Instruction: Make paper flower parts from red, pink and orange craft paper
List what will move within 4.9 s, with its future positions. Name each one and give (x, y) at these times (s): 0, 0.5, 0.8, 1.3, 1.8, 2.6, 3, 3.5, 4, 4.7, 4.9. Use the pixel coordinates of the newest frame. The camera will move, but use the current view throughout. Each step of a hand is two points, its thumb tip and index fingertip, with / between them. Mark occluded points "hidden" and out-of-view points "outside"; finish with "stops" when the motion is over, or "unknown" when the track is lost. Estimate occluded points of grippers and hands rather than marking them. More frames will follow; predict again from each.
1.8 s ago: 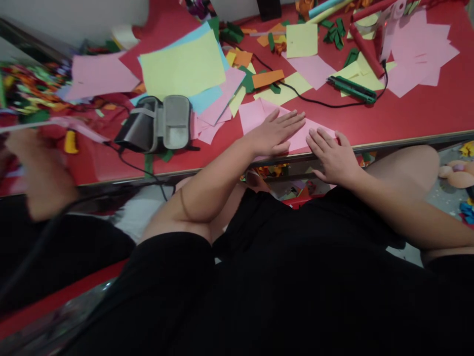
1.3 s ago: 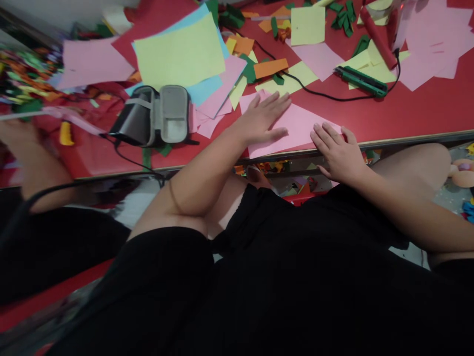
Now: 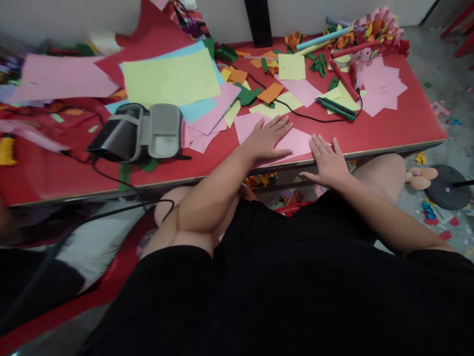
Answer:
folded pink paper sheet: (285, 142) (283, 139) (271, 140) (280, 136) (282, 141) (298, 162) (290, 147) (289, 140) (285, 133) stops
green utility knife: (337, 109) (337, 109) (337, 109) (337, 109) (337, 109) (337, 109) (337, 109) (339, 99) (284, 141) (275, 145) (277, 146)
left hand: (293, 153)/(293, 123) (279, 163)/(280, 136) (269, 169)/(272, 141) (263, 167)/(267, 139) (269, 171)/(268, 138) (268, 152)/(270, 141) (263, 155)/(263, 142) (266, 147)/(270, 137) (263, 154)/(270, 136) (262, 153)/(269, 138) (261, 149)/(266, 136)
right hand: (301, 171)/(306, 138) (319, 168)/(321, 149) (290, 159)/(286, 159) (299, 124)/(314, 127) (291, 167)/(286, 159) (316, 152)/(316, 153) (320, 134)/(314, 129) (337, 109)/(346, 102) (293, 146)/(284, 143) (286, 148)/(277, 144) (288, 148)/(278, 145)

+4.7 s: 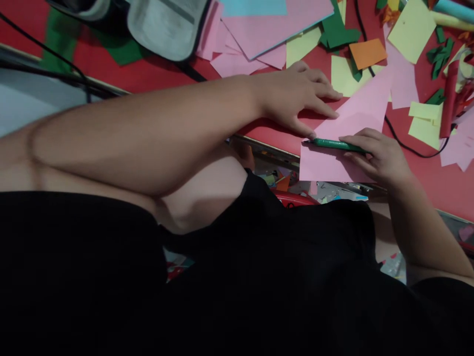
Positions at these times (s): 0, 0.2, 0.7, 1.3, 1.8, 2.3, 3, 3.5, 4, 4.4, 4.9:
green utility knife: (338, 145) (338, 146) (352, 147) (369, 149) (389, 149) (382, 149) stops
left hand: (310, 139)/(329, 127) (311, 133)/(324, 119) (312, 144)/(329, 125) (316, 140)/(332, 120) (302, 142)/(328, 118) (307, 135)/(329, 118) (313, 150)/(335, 135) (311, 153)/(335, 136) (312, 152)/(335, 136) (313, 147)/(333, 134) (314, 140)/(334, 132)
right hand: (343, 154)/(335, 141) (344, 154)/(335, 142) (355, 155)/(344, 143) (371, 156)/(361, 144) (389, 156)/(380, 143) (386, 152)/(376, 144) (378, 160)/(376, 148) (377, 161)/(378, 146) (376, 161)/(377, 146) (374, 161)/(376, 146) (377, 160)/(384, 143)

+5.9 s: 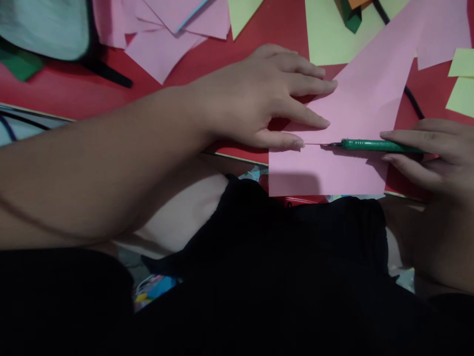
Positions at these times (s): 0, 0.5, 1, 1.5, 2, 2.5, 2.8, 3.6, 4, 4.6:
folded pink paper sheet: (351, 115) (352, 115) (351, 115) (352, 115) (354, 118) stops
green utility knife: (376, 145) (380, 146) (375, 146) (377, 146) (386, 149) (395, 148) (402, 148) (417, 151) (432, 153) outside
left hand: (305, 144)/(323, 127) (311, 136)/(324, 131) (310, 135)/(325, 133) (313, 136)/(323, 129) (306, 137)/(324, 134) (306, 136)/(321, 134) (301, 141)/(325, 131) (307, 137)/(319, 131) stops
right hand: (381, 153)/(376, 136) (383, 153)/(379, 135) (380, 154)/(375, 136) (381, 155)/(376, 137) (391, 155)/(386, 141) (404, 155)/(398, 144) (413, 154)/(406, 142) (426, 160)/(421, 145) (441, 163)/(439, 145) (392, 179)/(422, 152)

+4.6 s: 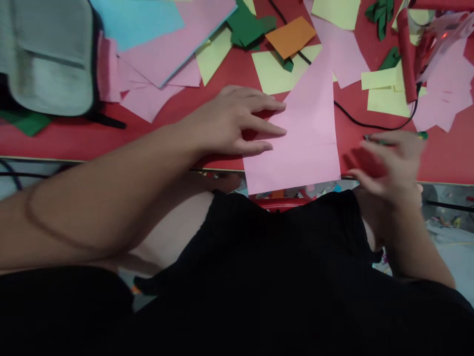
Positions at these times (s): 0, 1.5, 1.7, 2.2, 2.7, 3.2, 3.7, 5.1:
folded pink paper sheet: (304, 127) (313, 111) (317, 112) (316, 113) (316, 114) (318, 109) (319, 111) (309, 127)
green utility knife: (396, 138) (404, 177) stops
pink paper strip: hidden (291, 160) (293, 164) (294, 167) (294, 165) (295, 164) (296, 160) (383, 37)
left hand: (270, 144)/(283, 137) (302, 131)/(318, 113) (301, 133)/(321, 117) (303, 134)/(320, 114) (301, 126)/(309, 111) (298, 129)/(315, 112) (300, 135)/(317, 116) (286, 169)/(305, 129)
right hand: (345, 165)/(359, 141) (295, 168)/(291, 168) (294, 171)/(291, 173) (294, 176)/(292, 176) (276, 174)/(274, 177) (275, 176)/(272, 179) (272, 172)/(264, 173) outside/(403, 9)

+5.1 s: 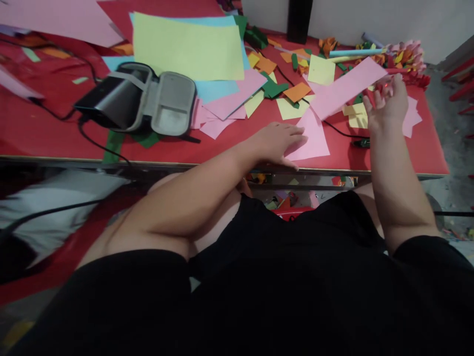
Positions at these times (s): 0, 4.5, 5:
folded pink paper sheet: (311, 138) (305, 124) (305, 124)
pink paper strip: (348, 88) (294, 82) (294, 82)
left hand: (297, 168)/(308, 141) (279, 142)/(294, 135) (279, 142)/(293, 137)
right hand: (390, 73)/(356, 76) (293, 36)/(300, 37) (290, 34)/(304, 38)

